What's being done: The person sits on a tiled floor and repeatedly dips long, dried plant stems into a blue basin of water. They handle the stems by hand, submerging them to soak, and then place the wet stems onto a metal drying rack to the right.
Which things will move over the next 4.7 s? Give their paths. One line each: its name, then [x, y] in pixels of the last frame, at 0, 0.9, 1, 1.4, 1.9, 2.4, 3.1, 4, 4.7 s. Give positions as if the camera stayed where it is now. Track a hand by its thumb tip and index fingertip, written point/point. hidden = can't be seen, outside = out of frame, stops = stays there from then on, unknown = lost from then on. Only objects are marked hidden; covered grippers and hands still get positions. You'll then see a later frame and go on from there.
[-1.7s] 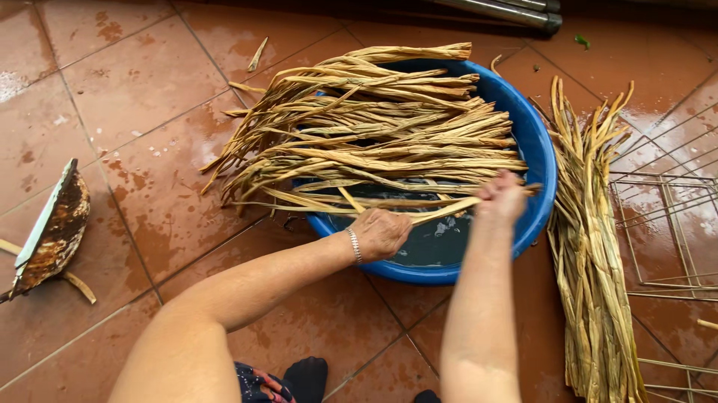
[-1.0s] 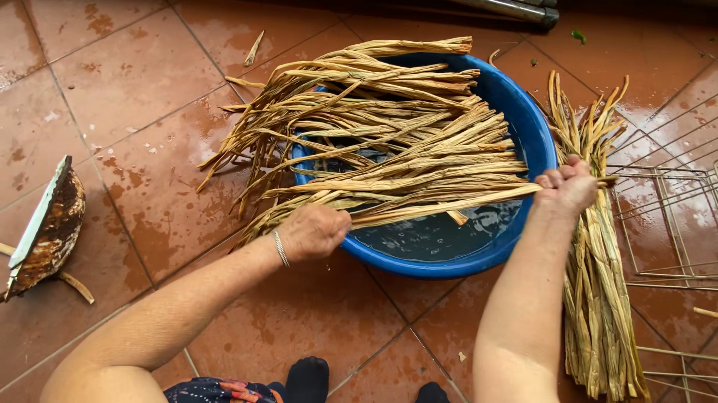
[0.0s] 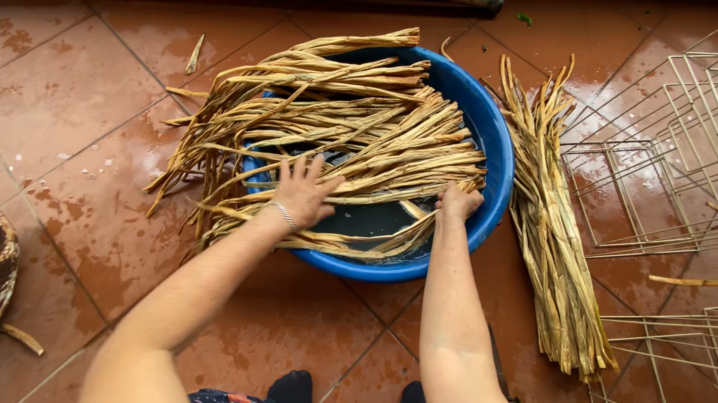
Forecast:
bunch of dried plant stems: [348, 246] [344, 253] [351, 255] [355, 252] [352, 245] [347, 248] [350, 236] [335, 261] [339, 249]
left hand: [329, 212]/[340, 178] [335, 185]/[340, 178] [389, 197]/[383, 182] [415, 200]/[409, 203] [406, 197]/[402, 202] [413, 211]/[405, 219] [343, 245]/[334, 247] [370, 191]/[369, 192] [317, 226]/[317, 225]
right hand: [451, 182]/[465, 186] [408, 181]/[418, 180] [409, 182]/[416, 183] [418, 181]/[422, 183] [419, 177]/[415, 180] [419, 189]/[420, 188] [451, 188]/[455, 189] [372, 194]/[374, 192] [430, 203]/[438, 198]

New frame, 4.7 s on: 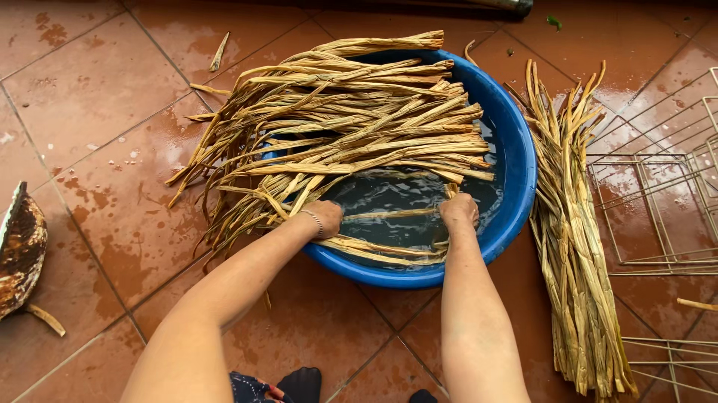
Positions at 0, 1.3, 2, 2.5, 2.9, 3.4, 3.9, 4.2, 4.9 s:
bunch of dried plant stems: [353, 246] [367, 259] [375, 254] [360, 250] [359, 258] [361, 261] [366, 250] [348, 244] [333, 235]
left hand: [333, 222]/[334, 221] [407, 196]/[406, 195] [422, 193]/[418, 207] [381, 217]/[377, 230] [376, 209]/[369, 222] [412, 208]/[407, 223] [364, 235]/[353, 236] [321, 249]/[309, 254] [259, 219]/[265, 211]
right hand: [447, 206]/[455, 201] [422, 187]/[421, 186] [432, 180]/[433, 186] [456, 193]/[457, 197] [443, 182]/[443, 189] [424, 192]/[423, 195] [448, 195]/[450, 196] [457, 197]/[460, 199] [458, 191]/[460, 194]

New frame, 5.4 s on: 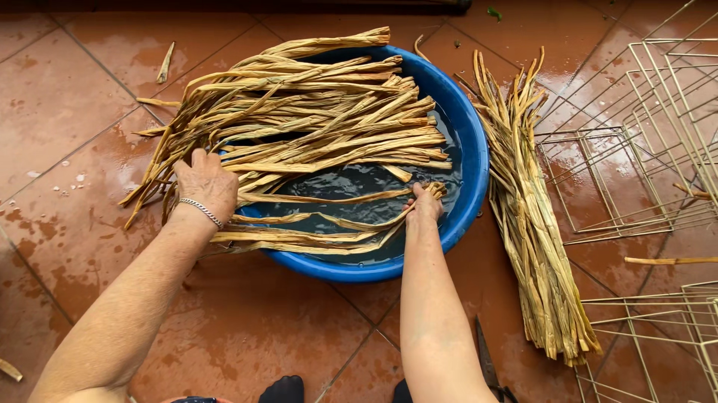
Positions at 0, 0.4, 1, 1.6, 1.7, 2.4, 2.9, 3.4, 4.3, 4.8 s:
bunch of dried plant stems: [309, 236] [302, 240] [332, 231] [327, 227] [325, 225] [332, 244] [313, 228] [321, 225] [314, 253] [330, 248]
left hand: [225, 192]/[224, 187] [387, 254]/[373, 217] [326, 244]/[322, 214] [331, 197]/[331, 204] [319, 205]/[325, 210] [373, 173]/[374, 182] [387, 194]/[381, 205] [322, 239]/[312, 241] [342, 195]/[337, 195] [360, 206]/[353, 208]
right hand: [415, 183]/[420, 186] [428, 178]/[423, 183] [423, 170]/[413, 185] [411, 169]/[406, 170] [411, 169]/[409, 169] [377, 171]/[370, 171] [398, 177]/[392, 179] [420, 184]/[420, 184] [344, 199]/[349, 200] [380, 184]/[390, 184]

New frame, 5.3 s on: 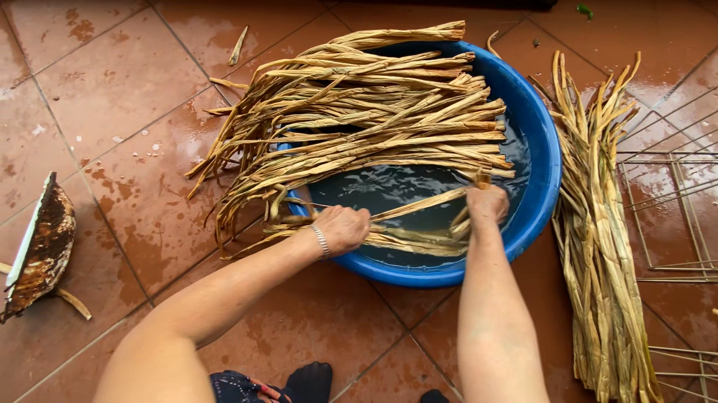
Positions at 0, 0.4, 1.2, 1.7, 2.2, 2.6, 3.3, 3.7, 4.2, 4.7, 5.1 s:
bunch of dried plant stems: [381, 237] [366, 234] [383, 249] [373, 214] [352, 208] [341, 201] [354, 217] [390, 213] [382, 203] [420, 164] [415, 190]
left hand: [368, 221]/[359, 223] [306, 222]/[301, 224] [368, 257]/[386, 208] [357, 231]/[356, 199] [446, 220]/[449, 207] [442, 220]/[437, 200] [421, 242]/[422, 223] [347, 220]/[353, 208] [354, 244]/[353, 230] [356, 188]/[354, 179] [356, 194]/[354, 188]
right hand: [465, 187]/[476, 187] [482, 192]/[484, 192] [427, 211]/[430, 197] [478, 173]/[487, 174] [457, 163]/[458, 151] [440, 160]/[431, 164] [493, 225]/[480, 220] [593, 211]/[583, 187] [458, 224]/[452, 221] [609, 194]/[610, 175] [558, 228]/[567, 213]

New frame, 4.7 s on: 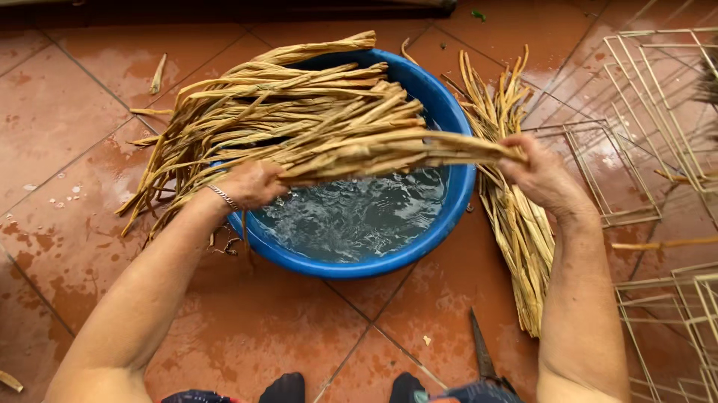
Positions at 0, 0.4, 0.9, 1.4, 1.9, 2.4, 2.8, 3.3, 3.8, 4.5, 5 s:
bunch of dried plant stems: [342, 160] [343, 186] [575, 135] [550, 191] [527, 195] [521, 199] hidden hidden hidden hidden hidden
few dried plant stems: hidden hidden hidden hidden hidden hidden [340, 197] [328, 202] [336, 207] [326, 230] [317, 244]
left hand: [286, 191]/[283, 184] [288, 198]/[285, 192] [501, 20]/[519, 9] [365, 205]/[367, 194] [316, 203]/[314, 197] [321, 189]/[325, 170] [338, 202]/[333, 199] [314, 209]/[314, 208] [343, 198]/[343, 202] [353, 201]/[352, 204] [352, 199]/[347, 203]
right hand: [498, 164]/[497, 149] [468, 200]/[473, 186] [580, 242]/[592, 230] [592, 273]/[600, 261] [547, 296]/[565, 282] [505, 239]/[509, 231] [344, 202]/[358, 212] [382, 182]/[376, 181] [348, 187]/[348, 185] [355, 186]/[349, 191] [352, 191]/[348, 196]

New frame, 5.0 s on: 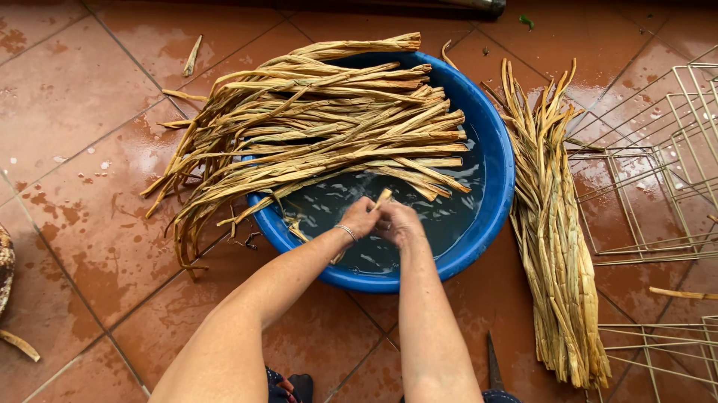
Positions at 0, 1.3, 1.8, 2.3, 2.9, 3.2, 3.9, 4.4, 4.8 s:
few dried plant stems: [342, 249] [348, 256] [385, 234] [364, 218] [381, 220] [370, 213] [368, 221] [370, 206] [361, 202]
left hand: [382, 206]/[377, 208] [388, 206]/[386, 226] [378, 241]/[373, 249] [362, 213]/[359, 216] [370, 226]/[364, 232] [334, 221]/[333, 223] [360, 225]/[357, 228] [319, 201]/[314, 199] [342, 173]/[341, 167]
right hand: [383, 197]/[378, 201] [390, 191]/[380, 197] [466, 190]/[458, 194] [374, 208]/[378, 202] [420, 202]/[426, 203] [434, 196]/[439, 197] [374, 229]/[379, 226] [439, 190]/[437, 190] [393, 204]/[386, 203]

